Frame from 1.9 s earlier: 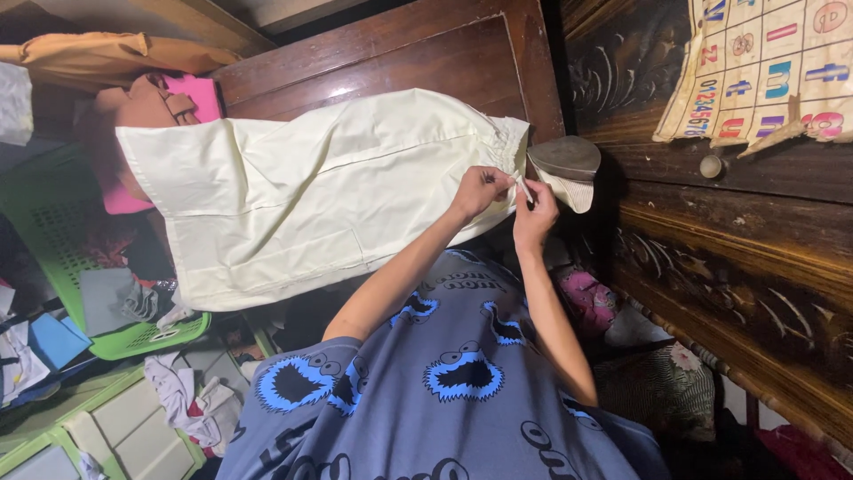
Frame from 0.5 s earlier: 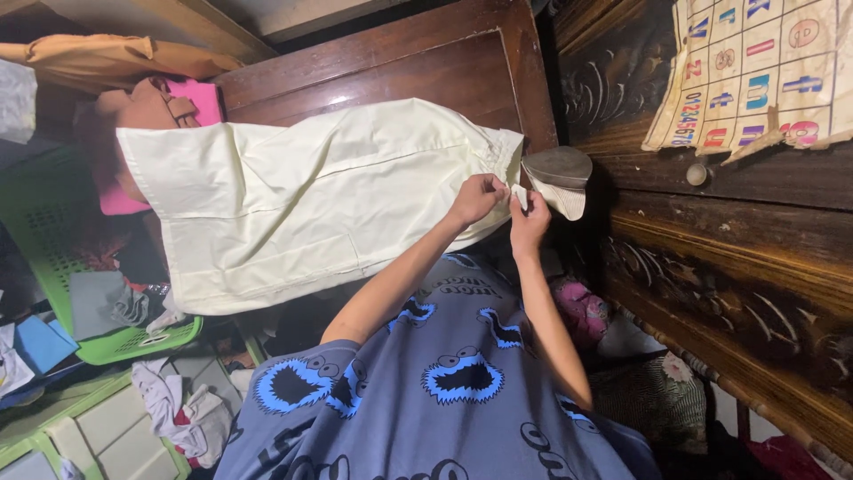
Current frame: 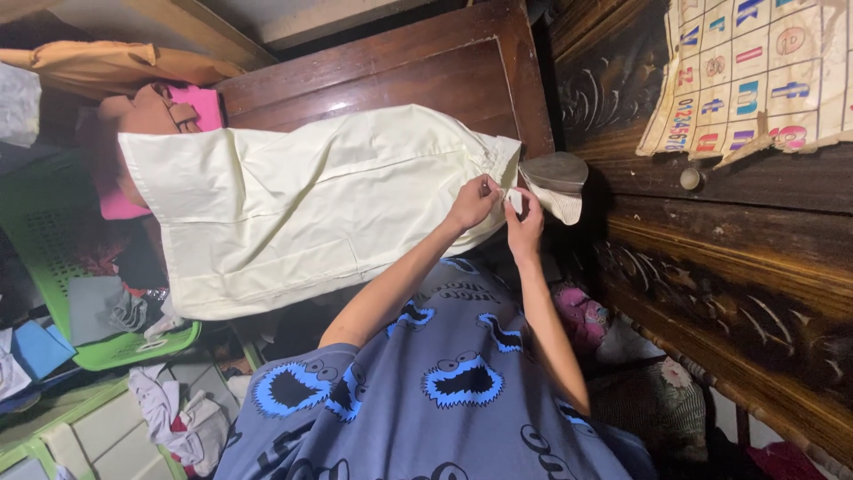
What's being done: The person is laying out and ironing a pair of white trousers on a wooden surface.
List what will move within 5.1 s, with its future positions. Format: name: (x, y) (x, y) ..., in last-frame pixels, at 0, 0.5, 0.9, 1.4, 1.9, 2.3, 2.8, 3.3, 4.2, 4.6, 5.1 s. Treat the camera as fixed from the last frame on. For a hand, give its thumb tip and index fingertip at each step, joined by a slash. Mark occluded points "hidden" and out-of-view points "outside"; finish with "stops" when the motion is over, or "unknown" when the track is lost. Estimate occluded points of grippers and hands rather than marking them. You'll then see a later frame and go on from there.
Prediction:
white trousers: (327, 208) (323, 207) (328, 211) (310, 203) (286, 176) (299, 179) (286, 177) (296, 177) (318, 186) stops
white clothes iron: (554, 184) (554, 184) (554, 184) (554, 184) (554, 184) (554, 184) (554, 184) (554, 184) (558, 194) (542, 215) (337, 213)
left hand: (497, 191)/(494, 194) (501, 187)/(498, 184) (448, 192)/(448, 182) (301, 263)/(274, 250) (290, 195)/(257, 159) (303, 203)/(263, 148) (261, 266)/(211, 260) (267, 257)/(225, 237) (437, 240)/(453, 218) (441, 234)/(452, 210) (257, 254)/(231, 241)
right hand: (508, 201)/(515, 192) (505, 197)/(511, 192) (526, 212)/(532, 200) (516, 223)/(517, 213) (414, 160)/(438, 125) (416, 132)/(433, 98) (396, 186)/(408, 144) (440, 190)/(450, 179) (565, 190)/(582, 189) (547, 202)/(556, 207) (333, 209)/(343, 201)

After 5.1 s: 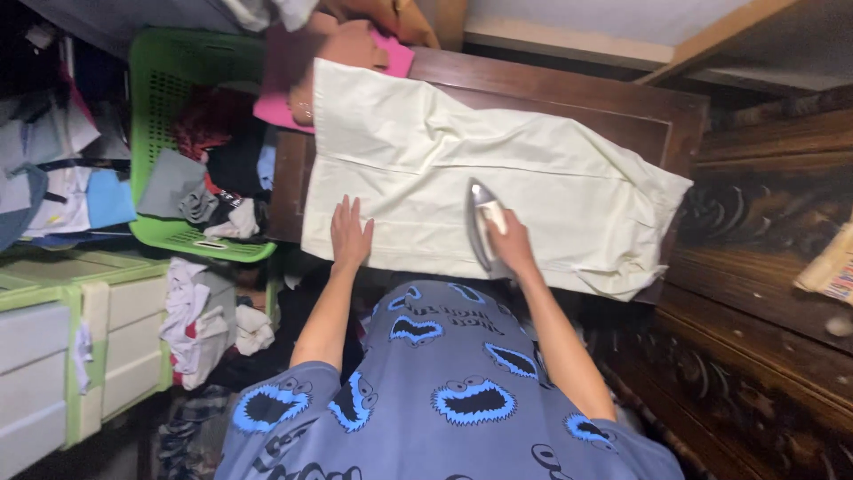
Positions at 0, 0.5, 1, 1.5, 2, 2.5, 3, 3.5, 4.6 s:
white clothes iron: (486, 224) (474, 209) (500, 224) (540, 227) (519, 220) (502, 201) (529, 197) (494, 144) (497, 208)
left hand: (373, 221)/(356, 197) (369, 219)/(357, 163) (406, 241)/(409, 202) (428, 268)/(448, 226) (383, 222)/(370, 184) (410, 186)/(411, 149) (419, 166)/(417, 109) (418, 170)/(412, 107) (385, 243)/(381, 203)
right hand: (490, 220)/(497, 216) (479, 206)/(487, 202) (509, 220)/(515, 219) (553, 222)/(563, 215) (527, 220)/(533, 213) (511, 195)/(522, 187) (537, 193)/(545, 187) (497, 143)/(510, 134) (502, 210)/(515, 200)

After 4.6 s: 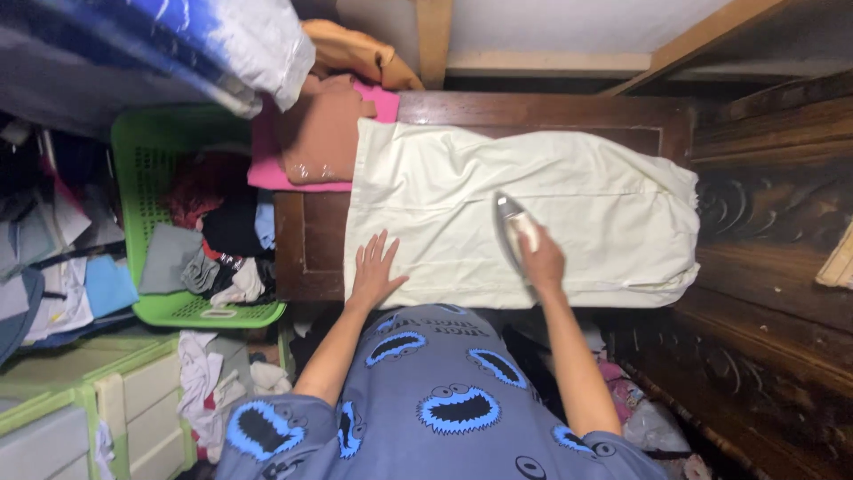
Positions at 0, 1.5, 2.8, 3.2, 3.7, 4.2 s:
white clothes iron: (517, 233) (397, 253) (538, 249) (591, 254) (588, 250) (582, 245)
left hand: (406, 279)/(396, 240) (388, 287)/(358, 244) (461, 296)/(457, 248) (472, 292)/(461, 245) (497, 303)/(502, 261) (491, 285)/(474, 250)
right hand: (522, 233)/(532, 221) (391, 256)/(402, 245) (542, 248)/(555, 246) (601, 242)/(604, 247) (588, 252)/(602, 240) (589, 250)/(600, 228)

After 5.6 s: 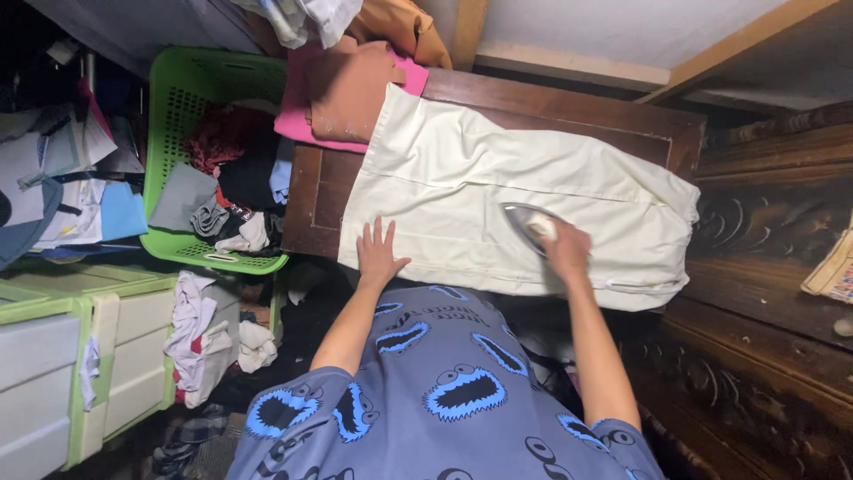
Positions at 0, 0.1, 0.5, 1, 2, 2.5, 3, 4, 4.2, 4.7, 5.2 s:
white clothes iron: (536, 228) (551, 227) (505, 224) (558, 230) (436, 221) (386, 222) (415, 211) (520, 243) (570, 255) (541, 240) (613, 252)
left hand: (409, 261)/(392, 219) (405, 259)/(389, 217) (422, 224)/(418, 179) (426, 225)/(426, 166) (362, 255)/(341, 213) (354, 248)/(339, 218) (356, 246)/(338, 217) (424, 265)/(412, 215) (425, 267)/(414, 217) (486, 269)/(493, 224) (478, 275)/(489, 230)
right hand: (540, 237)/(549, 218) (557, 236)/(573, 219) (508, 234)/(520, 215) (562, 234)/(578, 220) (440, 232)/(440, 211) (386, 230)/(388, 211) (416, 218)/(424, 199) (524, 249)/(540, 237) (573, 256)/(586, 248) (543, 247)/(559, 237) (616, 252)/(632, 245)

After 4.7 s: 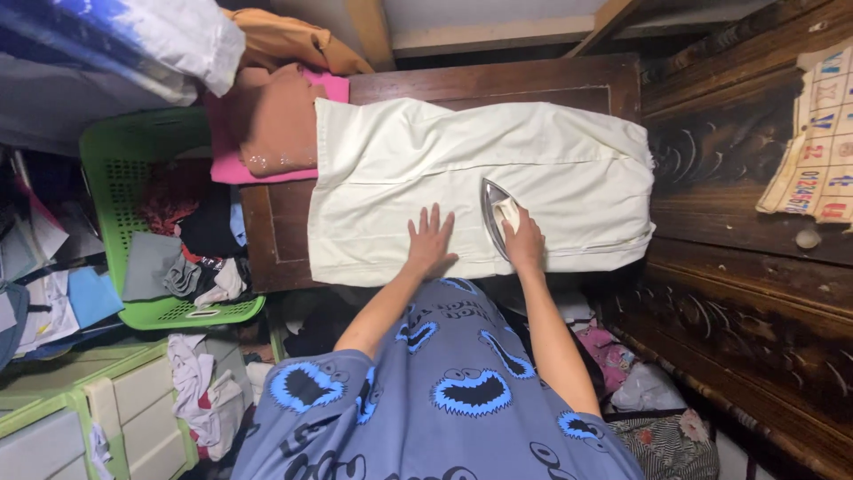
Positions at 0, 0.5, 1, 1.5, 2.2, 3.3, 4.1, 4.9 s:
white clothes iron: (501, 216) (578, 210) (512, 216) (572, 214) (438, 224) (334, 205) (439, 201) (463, 210)
left hand: (456, 258)/(450, 212) (451, 265)/(451, 218) (451, 264)/(438, 218) (419, 258)/(394, 225) (370, 269)/(340, 237) (328, 284)/(305, 256) (319, 273)/(308, 254) (372, 238)/(365, 175)
right hand: (504, 223)/(519, 208) (580, 209)/(596, 198) (515, 224)/(528, 206) (576, 211)/(587, 200) (441, 234)/(443, 211) (337, 212)/(334, 190) (443, 206)/(454, 189) (463, 214)/(480, 201)

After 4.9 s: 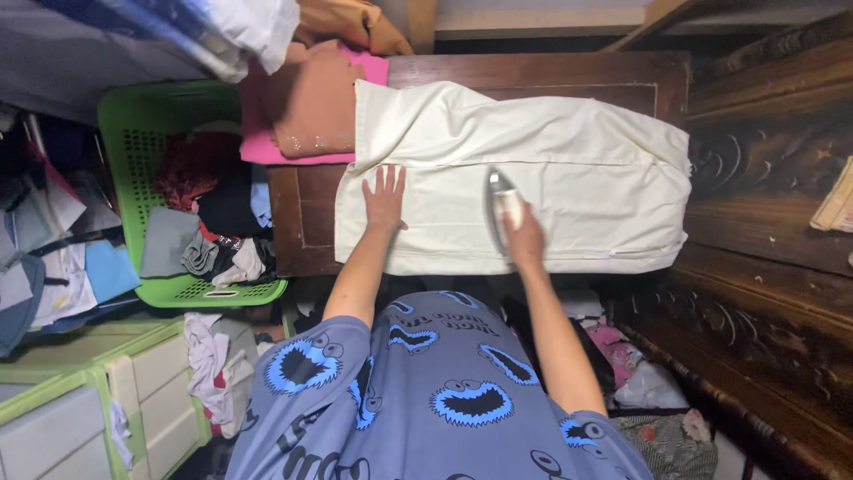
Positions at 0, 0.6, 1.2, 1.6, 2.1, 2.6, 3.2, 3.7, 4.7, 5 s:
white trousers: (512, 183) (512, 183) (512, 183) (512, 183) (512, 183) (512, 183) (512, 183) (522, 163) (518, 157) (518, 157)
white clothes iron: (505, 208) (538, 212) (618, 213) (576, 214) (634, 212) (553, 205) (583, 206) (606, 167) (567, 190) (525, 193)
left hand: (405, 231)/(402, 166) (474, 268)/(471, 215) (474, 260)/(472, 209) (503, 268)/(503, 213) (498, 251)/(484, 207) (458, 250)/(425, 211) (479, 204)/(471, 142) (489, 181)/(477, 111) (430, 247)/(391, 217) (415, 251)/(377, 219)
right hand: (505, 213)/(522, 200) (543, 217)/(558, 205) (618, 215)/(631, 206) (578, 219)/(592, 205) (640, 209)/(651, 200) (557, 210)/(566, 193) (586, 209)/(595, 201) (609, 168)/(621, 157) (572, 190)/(580, 177) (530, 195)/(539, 176)

